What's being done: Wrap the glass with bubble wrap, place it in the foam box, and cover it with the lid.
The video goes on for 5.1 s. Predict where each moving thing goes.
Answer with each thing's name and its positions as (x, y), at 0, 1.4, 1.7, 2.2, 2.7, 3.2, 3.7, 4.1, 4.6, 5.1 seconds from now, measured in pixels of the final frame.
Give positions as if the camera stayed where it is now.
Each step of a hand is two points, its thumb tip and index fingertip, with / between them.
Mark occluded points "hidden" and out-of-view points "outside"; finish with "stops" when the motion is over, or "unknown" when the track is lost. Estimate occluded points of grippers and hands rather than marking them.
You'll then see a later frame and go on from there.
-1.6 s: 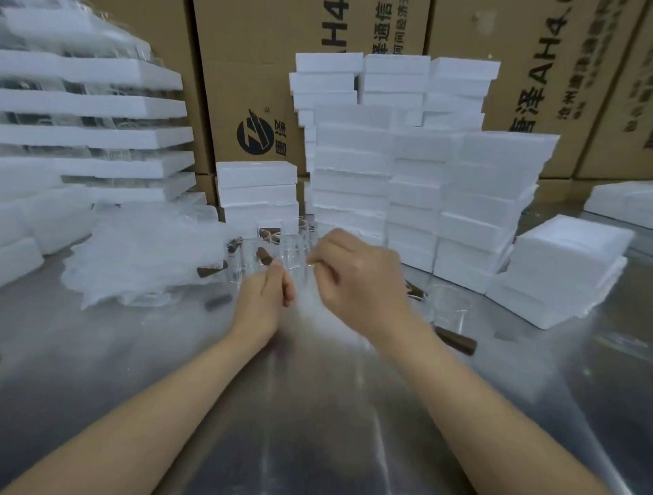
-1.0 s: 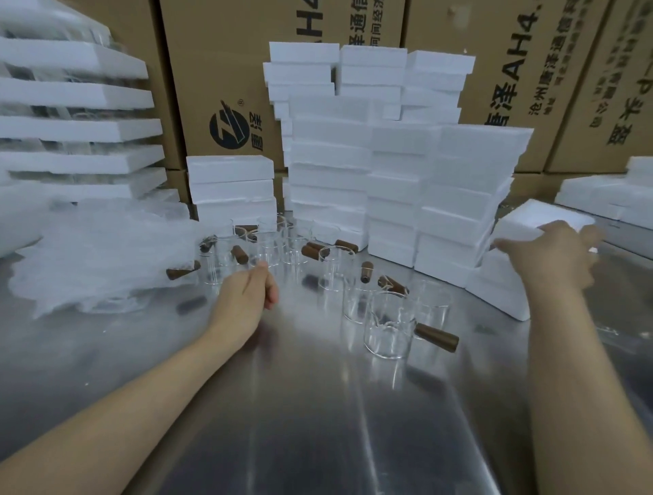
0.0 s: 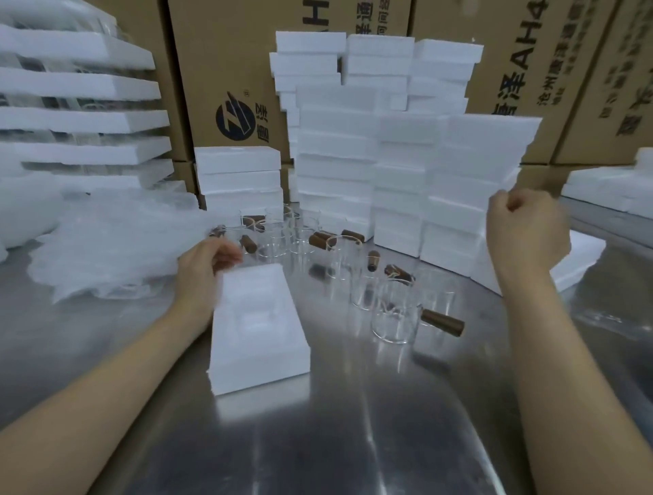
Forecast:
white foam box base: (258, 327) (258, 327) (229, 331) (248, 309) (269, 297) (250, 303) stops
white foam box lid: (566, 257) (295, 309) (294, 312) (309, 303) (332, 293) (329, 305) stops
glass cup with wooden handle: (368, 284) (368, 284) (368, 284) (368, 284) (368, 284) (370, 259) (371, 236) (308, 238) (287, 232) (287, 250)
left hand: (221, 245)/(241, 253) (206, 273)/(238, 253) (203, 273)/(235, 246) (215, 252)/(235, 242) (236, 253)/(258, 253) (227, 256)/(249, 259) (237, 243)/(259, 243) (336, 263)/(294, 206) (287, 235)/(302, 233) (162, 239)/(169, 242)
right hand: (509, 196)/(497, 218) (298, 342)/(307, 325) (282, 367)/(283, 312) (271, 351)/(280, 322) (300, 309)/(305, 290) (397, 265)/(391, 258) (389, 222)/(370, 206) (328, 234)/(312, 211) (316, 236)/(307, 219) (317, 247)/(310, 246)

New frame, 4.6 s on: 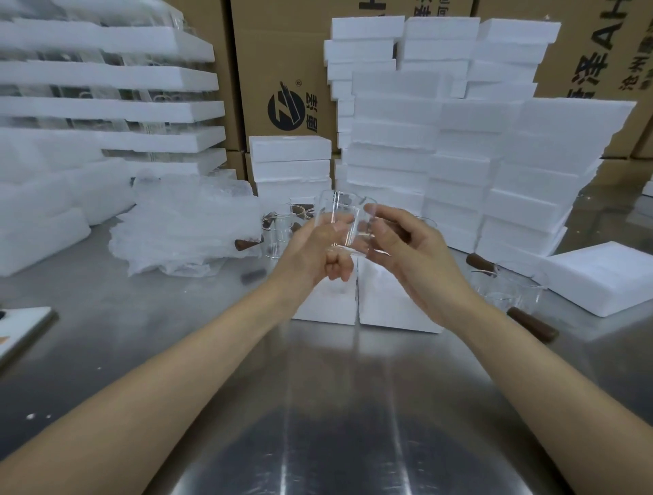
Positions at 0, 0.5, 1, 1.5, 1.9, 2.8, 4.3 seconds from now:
glass cup with wooden handle: (345, 219) (342, 238) (353, 230) (383, 207) (395, 198) (365, 241) (407, 213)
bubble wrap sheet: (187, 223) (187, 223) (221, 214) (295, 199) (300, 221) (322, 213) (378, 209)
left hand: (349, 222)/(359, 221) (221, 222)/(227, 226) (201, 239)/(215, 217) (324, 223)/(321, 233) (316, 251)/(316, 239) (342, 207)/(346, 201) (402, 260)/(411, 253)
right hand: (377, 224)/(364, 207) (373, 236)/(366, 234) (383, 230)/(375, 229) (408, 215)/(396, 222) (412, 220)/(405, 206) (369, 235)/(366, 247) (378, 237)/(380, 225)

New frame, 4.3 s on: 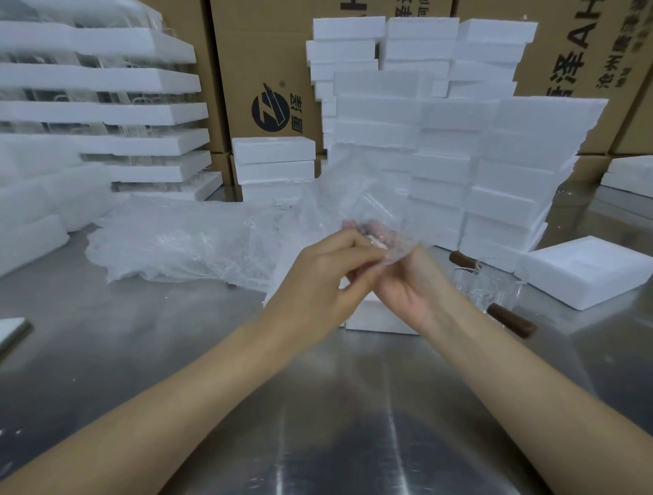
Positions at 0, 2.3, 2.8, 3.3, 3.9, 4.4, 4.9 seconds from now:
glass cup with wooden handle: (372, 212) hidden (341, 226) (295, 205) (348, 233) (332, 219) (358, 229)
bubble wrap sheet: (352, 209) hidden (375, 244) (336, 200) (367, 220) (348, 216) (364, 236)
bubble wrap sheet: (250, 243) hidden (205, 252) stops

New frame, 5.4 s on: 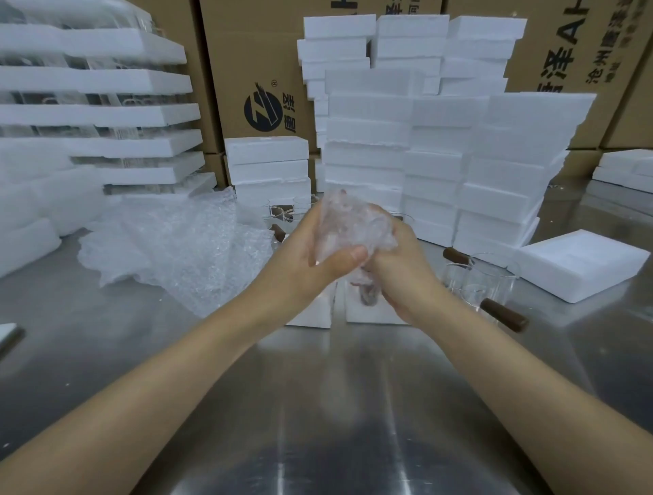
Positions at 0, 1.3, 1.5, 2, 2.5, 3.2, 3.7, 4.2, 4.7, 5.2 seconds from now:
glass cup with wooden handle: (350, 233) (329, 225) (347, 232) (326, 249) (331, 246) (331, 249) (342, 256) (308, 236) (322, 240) (343, 228)
bubble wrap sheet: (354, 235) (339, 223) (355, 227) (327, 242) (332, 240) (333, 241) (345, 243) (304, 228) (323, 233) (349, 225)
left hand: (369, 246)/(358, 192) (333, 226)/(320, 202) (355, 239)/(319, 205) (316, 215)/(316, 229) (323, 225)/(325, 199) (321, 245)/(319, 237) (326, 257)/(334, 240) (288, 226)/(301, 210) (316, 252)/(335, 233) (346, 234)/(334, 199)
right hand: (342, 235)/(333, 214) (328, 222)/(314, 218) (359, 221)/(341, 223) (336, 225)/(352, 213) (349, 215)/(355, 216) (331, 246)/(334, 226) (351, 253)/(344, 269) (310, 245)/(330, 206) (320, 259)/(321, 228) (332, 231)/(324, 240)

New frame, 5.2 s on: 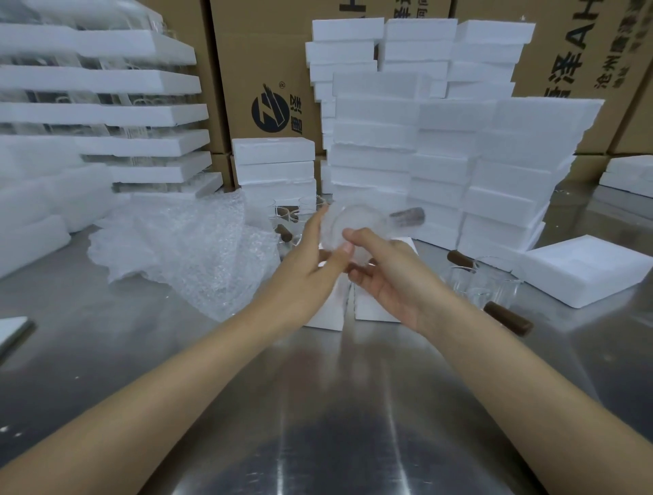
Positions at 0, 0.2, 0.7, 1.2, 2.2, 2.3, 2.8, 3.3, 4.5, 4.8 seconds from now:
white foam box base: (320, 301) (320, 301) (320, 301) (320, 301) (308, 289) (305, 287) (311, 289) (327, 274) stops
white foam box lid: (391, 281) (391, 281) (391, 281) (391, 281) (391, 281) (391, 281) (391, 281) (401, 308) (417, 316) (418, 311)
glass cup with wooden handle: (350, 229) (336, 230) (341, 225) (302, 234) (303, 261) (299, 263) (302, 268) (307, 256) stops
bubble wrap sheet: (356, 227) (343, 228) (345, 224) (305, 230) (308, 259) (303, 261) (305, 266) (311, 255) stops
left hand: (353, 235)/(341, 201) (314, 231)/(339, 228) (336, 225)/(342, 205) (274, 235)/(293, 233) (272, 260)/(280, 246) (265, 266)/(270, 272) (262, 267)/(262, 274) (281, 217)/(277, 250) (327, 246)/(326, 225) (326, 249)/(331, 203)
right hand: (339, 232)/(331, 240) (329, 241)/(316, 244) (353, 212)/(335, 224) (361, 277)/(338, 267) (324, 284)/(326, 270) (321, 283)/(324, 269) (321, 285)/(330, 281) (352, 300)/(367, 263) (358, 282)/(369, 275) (369, 340)/(357, 300)

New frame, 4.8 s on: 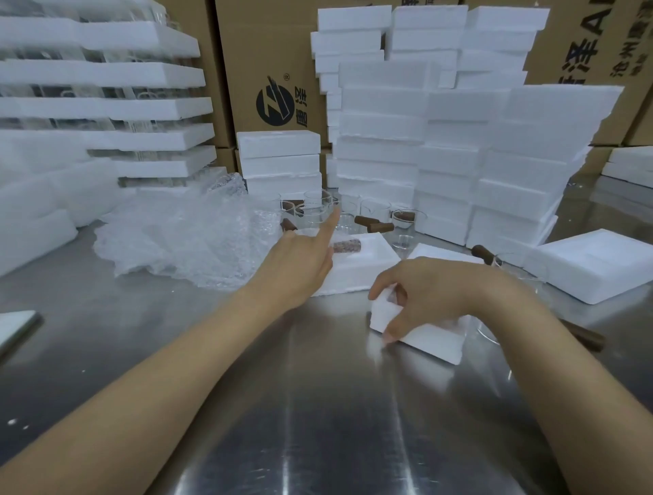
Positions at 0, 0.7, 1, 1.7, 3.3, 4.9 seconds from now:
white foam box base: (347, 265) (347, 265) (347, 265) (340, 282) (350, 275) (281, 124)
white foam box lid: (426, 306) (430, 156) (357, 218) (341, 241) (346, 234) (281, 101)
left hand: (332, 244)/(337, 196) (328, 262)/(316, 213) (315, 212)/(288, 165) (304, 215)/(298, 200) (308, 227)/(324, 232) (256, 78)/(261, 87)
right hand: (377, 336)/(364, 296) (522, 119)/(492, 105) (417, 191)/(407, 174) (390, 216)/(381, 209) (396, 224)/(388, 192) (335, 272)/(317, 258)

